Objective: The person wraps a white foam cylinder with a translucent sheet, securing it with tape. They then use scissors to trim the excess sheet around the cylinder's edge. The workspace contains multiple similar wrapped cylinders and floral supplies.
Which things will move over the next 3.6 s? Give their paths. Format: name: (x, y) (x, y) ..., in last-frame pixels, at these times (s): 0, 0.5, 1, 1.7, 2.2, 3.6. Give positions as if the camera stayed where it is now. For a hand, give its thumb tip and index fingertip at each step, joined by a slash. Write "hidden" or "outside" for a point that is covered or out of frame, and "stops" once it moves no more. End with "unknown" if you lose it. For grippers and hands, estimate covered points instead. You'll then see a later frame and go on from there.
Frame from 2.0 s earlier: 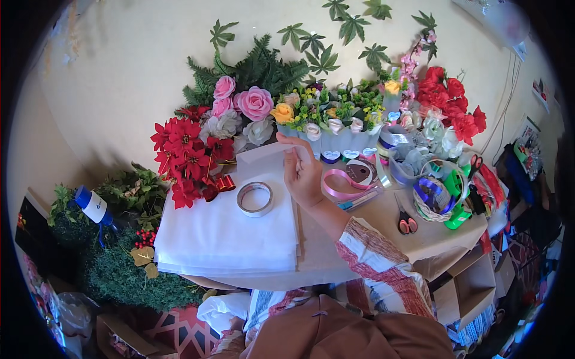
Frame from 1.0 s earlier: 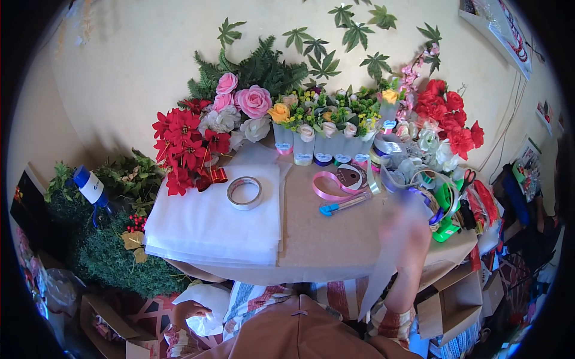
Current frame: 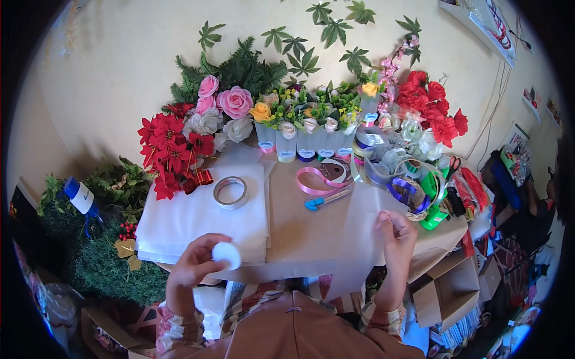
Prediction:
translucent plastic sheet: (361, 238) (361, 233) (353, 235) (336, 190) (312, 194) (331, 187)
white foam cylinder: (226, 257) (280, 215) (280, 223) (306, 219) (267, 179) (249, 189)
left hand: (226, 269)/(229, 241) (279, 225)/(277, 194) (274, 221)/(276, 207) (308, 222)/(320, 198) (259, 167)/(275, 157) (235, 175)/(258, 167)
right hand: (383, 216)/(380, 214) (386, 223)/(375, 226) (378, 217)/(362, 222) (363, 167)/(346, 175) (339, 218)/(333, 193) (390, 191)/(386, 193)

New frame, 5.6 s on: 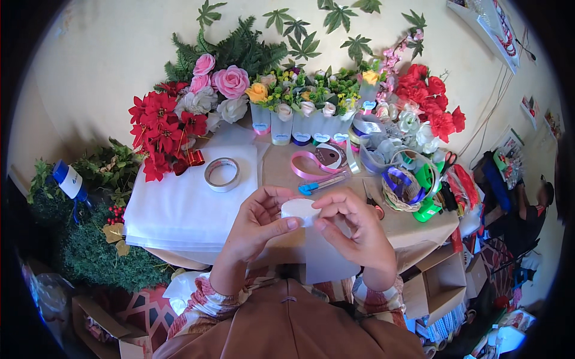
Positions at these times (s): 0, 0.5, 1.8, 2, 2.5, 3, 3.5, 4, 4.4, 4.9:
translucent plastic sheet: (329, 251) (324, 251) (321, 257) (320, 255) (317, 253) (319, 255) (320, 255) (318, 257) (319, 259) (324, 260)
white foam cylinder: (301, 213) (303, 211) (300, 214) (302, 214) (305, 219) (308, 222) (310, 223) (309, 223) (312, 223) (319, 227)
left hand: (296, 222)/(292, 194) (294, 218)/(287, 199) (295, 218)/(283, 206) (293, 218)/(284, 207) (295, 220)/(286, 214) (297, 222)/(290, 216) (299, 224)/(292, 217) (299, 224)/(292, 215) (302, 223)/(294, 216) (313, 231)/(303, 219)
right hand: (318, 225)/(316, 204) (314, 223)/(316, 207) (316, 223)/(317, 211) (320, 222)/(319, 213) (440, 195)/(439, 194) (435, 198)/(433, 198) (437, 201)/(434, 200) (434, 207)/(430, 208) (430, 216)/(434, 219) (381, 242)/(382, 224)

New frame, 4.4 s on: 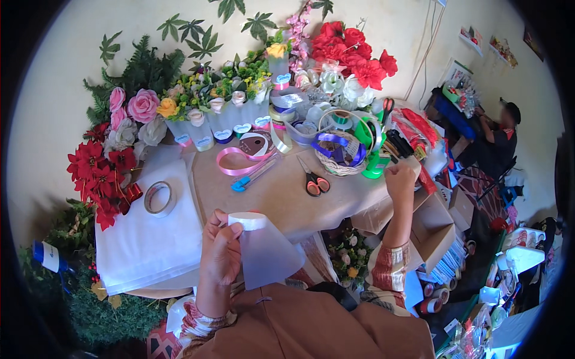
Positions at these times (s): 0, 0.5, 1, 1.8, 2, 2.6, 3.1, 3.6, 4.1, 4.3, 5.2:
white foam cylinder: (247, 221) (255, 222) (250, 225) (247, 222) (246, 221) (245, 218) (245, 217) (247, 221) (236, 222) (234, 225) (245, 223)
left hand: (236, 225)/(229, 219) (250, 228)/(237, 219) (259, 236)/(235, 224) (261, 239)/(232, 226) (260, 238)/(231, 225) (260, 238)/(231, 224) (250, 229)/(226, 222) (238, 226)/(223, 222) (217, 224)/(225, 208) (210, 225)/(225, 210) (220, 227)/(226, 211)
right hand: (387, 169)/(391, 171) (324, 219)/(317, 201) (276, 237)/(252, 211) (273, 232)/(253, 206) (270, 232)/(250, 204) (264, 227)/(249, 201) (264, 224)/(256, 198) (264, 229)/(254, 194) (265, 240)/(265, 229) (260, 233)/(265, 234) (259, 233)/(270, 230)

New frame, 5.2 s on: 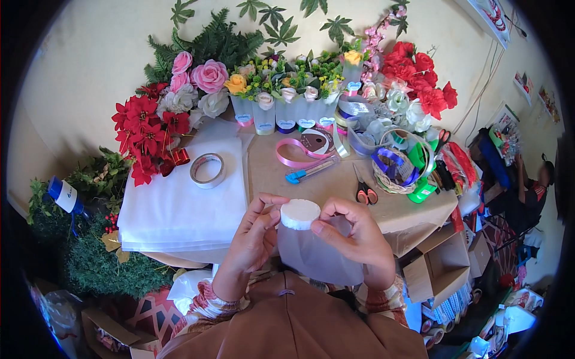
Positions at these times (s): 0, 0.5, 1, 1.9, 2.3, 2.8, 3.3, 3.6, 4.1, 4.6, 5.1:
translucent plastic sheet: (316, 253) (314, 257) (312, 259) (315, 257) (320, 255) (317, 254) (309, 254) (310, 253) (308, 243) (296, 197) (295, 210)
white foam cylinder: (300, 215) (294, 219) (291, 222) (299, 221) (303, 215) (302, 216) (294, 215) (292, 215) (286, 207) (251, 172) (261, 182)
left hand: (274, 212)/(282, 199) (291, 230)/(285, 204) (282, 228)/(290, 206) (277, 218)/(299, 201) (295, 227)/(289, 203) (291, 224)/(283, 195) (284, 217)/(284, 192) (280, 216)/(284, 192) (274, 208)/(278, 190) (238, 177)/(239, 160) (245, 183)/(247, 166)
right hand: (313, 227)/(323, 227) (310, 230)/(320, 227) (312, 231)/(320, 227) (312, 232)/(325, 224) (312, 226)/(327, 219) (315, 226)/(324, 218) (311, 233)/(323, 221) (313, 229)/(319, 222) (328, 212)/(328, 193) (334, 257)/(311, 224) (361, 219)/(345, 195)

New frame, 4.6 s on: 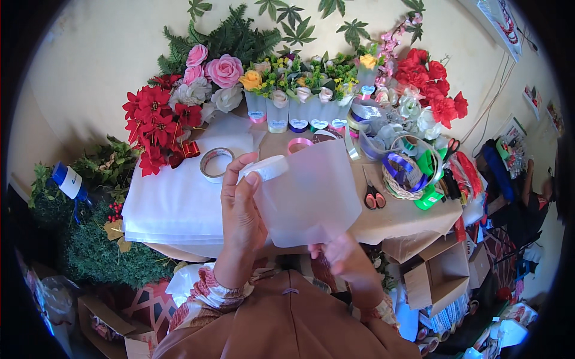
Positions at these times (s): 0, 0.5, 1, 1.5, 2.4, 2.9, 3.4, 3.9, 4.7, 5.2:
translucent plastic sheet: (308, 196) (306, 209) (301, 245) (303, 248) (304, 249) (311, 243) (311, 239) (309, 241) (316, 236) (317, 232)
white foam cylinder: (265, 169) (274, 179) (300, 209) (300, 211) (301, 214) (309, 208) (297, 205) (296, 206) (306, 200) (298, 200)
left hand: (252, 173)/(253, 155) (258, 179)/(260, 162) (287, 213)/(284, 183) (283, 211)/(291, 187) (273, 210)/(297, 200) (285, 205)/(293, 191) (293, 216)/(287, 197) (281, 212)/(287, 197) (289, 208)/(288, 190) (298, 217)/(286, 186)
right hand: (342, 257)/(320, 224) (370, 222)/(355, 197) (315, 230)/(321, 203) (317, 220)/(324, 218) (318, 222)/(328, 217) (323, 219)/(333, 214) (314, 216)/(325, 210) (314, 214)/(319, 212) (313, 212)/(328, 207) (313, 217)/(321, 209)

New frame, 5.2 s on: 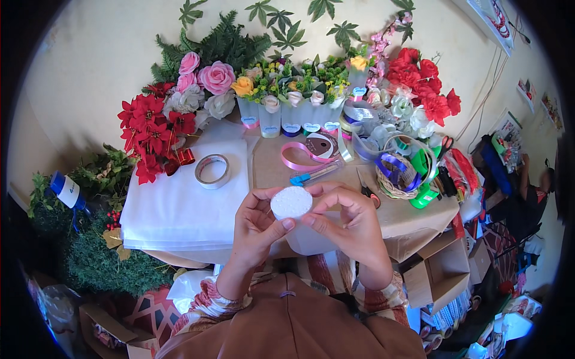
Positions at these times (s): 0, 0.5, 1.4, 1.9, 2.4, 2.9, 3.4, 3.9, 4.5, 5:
translucent plastic sheet: (311, 235) (309, 233) (311, 236) (310, 233) (309, 233) (303, 236) (295, 231) (292, 235) (295, 237) (298, 239)
left hand: (291, 221)/(279, 191) (290, 223)/(278, 190) (283, 225)/(286, 188) (294, 224)/(279, 184) (291, 223)/(274, 187) (292, 217)/(270, 178) (289, 213)/(272, 190) (285, 210)/(272, 196) (289, 213)/(275, 199) (294, 220)/(277, 203)
right hand: (306, 221)/(313, 213) (306, 219)/(312, 210) (307, 220)/(313, 212) (302, 219)/(309, 211) (302, 217)/(309, 208) (300, 214)/(301, 196) (299, 209)/(302, 195) (302, 207)/(302, 192) (305, 211)/(307, 197) (307, 216)/(315, 192)

